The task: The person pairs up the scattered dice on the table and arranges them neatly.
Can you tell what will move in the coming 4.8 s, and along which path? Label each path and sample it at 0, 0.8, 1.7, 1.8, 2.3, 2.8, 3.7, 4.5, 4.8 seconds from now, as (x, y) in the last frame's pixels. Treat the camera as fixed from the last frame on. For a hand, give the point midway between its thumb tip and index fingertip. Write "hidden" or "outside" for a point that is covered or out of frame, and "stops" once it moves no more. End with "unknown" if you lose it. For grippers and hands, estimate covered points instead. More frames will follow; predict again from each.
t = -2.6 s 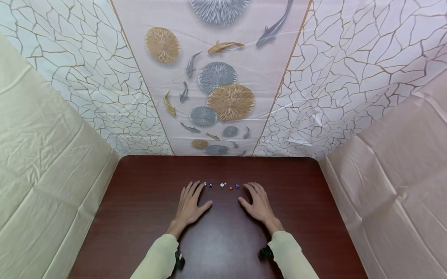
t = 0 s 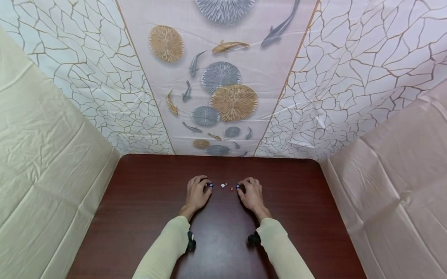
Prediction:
blue die: (238, 187) (238, 187) (234, 200) (232, 203) (229, 208) stops
blue die: (211, 185) (211, 185) (211, 185) (211, 185) (211, 185) (211, 185) (209, 188) (219, 210) (222, 209)
left hand: (216, 184) (216, 185) (216, 185) (216, 185) (216, 185) (216, 185) (215, 188) (225, 209) (227, 209)
right hand: (242, 186) (243, 187) (238, 200) (236, 202) (232, 207) stops

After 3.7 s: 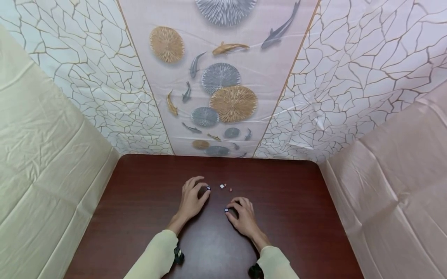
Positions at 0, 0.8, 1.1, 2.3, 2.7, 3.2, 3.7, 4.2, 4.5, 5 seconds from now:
blue die: (208, 188) (218, 210) (221, 210) stops
left hand: (214, 189) (224, 210) (226, 209) stops
right hand: (230, 210) (231, 209) (231, 209) (231, 209) (231, 209) (231, 209) (231, 209) (233, 208) (235, 202) (237, 192)

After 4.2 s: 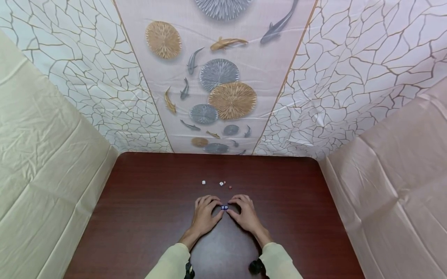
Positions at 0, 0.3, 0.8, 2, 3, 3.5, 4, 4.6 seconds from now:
small red die: (230, 187) (230, 187) (230, 187) (230, 187) (230, 186) (232, 187) (229, 194) (226, 199)
right hand: (232, 205) (235, 200) (237, 190) (235, 187) (234, 187) (235, 187) (232, 194) (231, 199)

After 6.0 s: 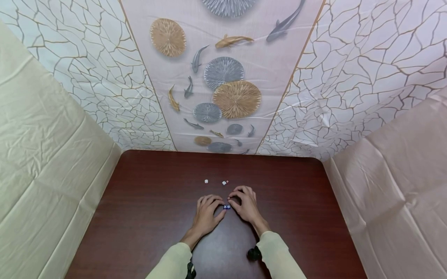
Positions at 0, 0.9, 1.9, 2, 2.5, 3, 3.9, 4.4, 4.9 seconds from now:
small red die: (227, 181) (227, 181) (227, 181) (227, 181) (227, 181) (227, 182) (225, 182) (222, 193) (223, 198)
left hand: (230, 207) (227, 190) (232, 181) (232, 181) (231, 182) (232, 181) (229, 185) (227, 193) (228, 197)

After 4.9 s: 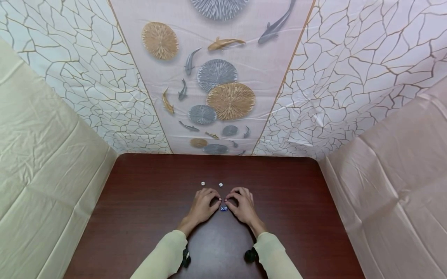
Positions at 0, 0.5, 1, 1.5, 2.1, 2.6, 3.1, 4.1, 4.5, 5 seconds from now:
right hand: (230, 200) (230, 200) (230, 200) (230, 200) (230, 200) (230, 200) (230, 200) (229, 185) (226, 182) (225, 183)

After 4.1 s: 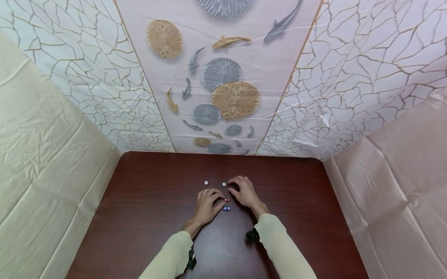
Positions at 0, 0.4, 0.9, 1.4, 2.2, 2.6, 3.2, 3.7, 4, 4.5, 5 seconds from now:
left hand: (230, 199) (230, 199) (229, 199) (230, 199) (230, 199) (230, 199) (229, 199) (222, 196) (214, 187) (211, 182) (211, 183)

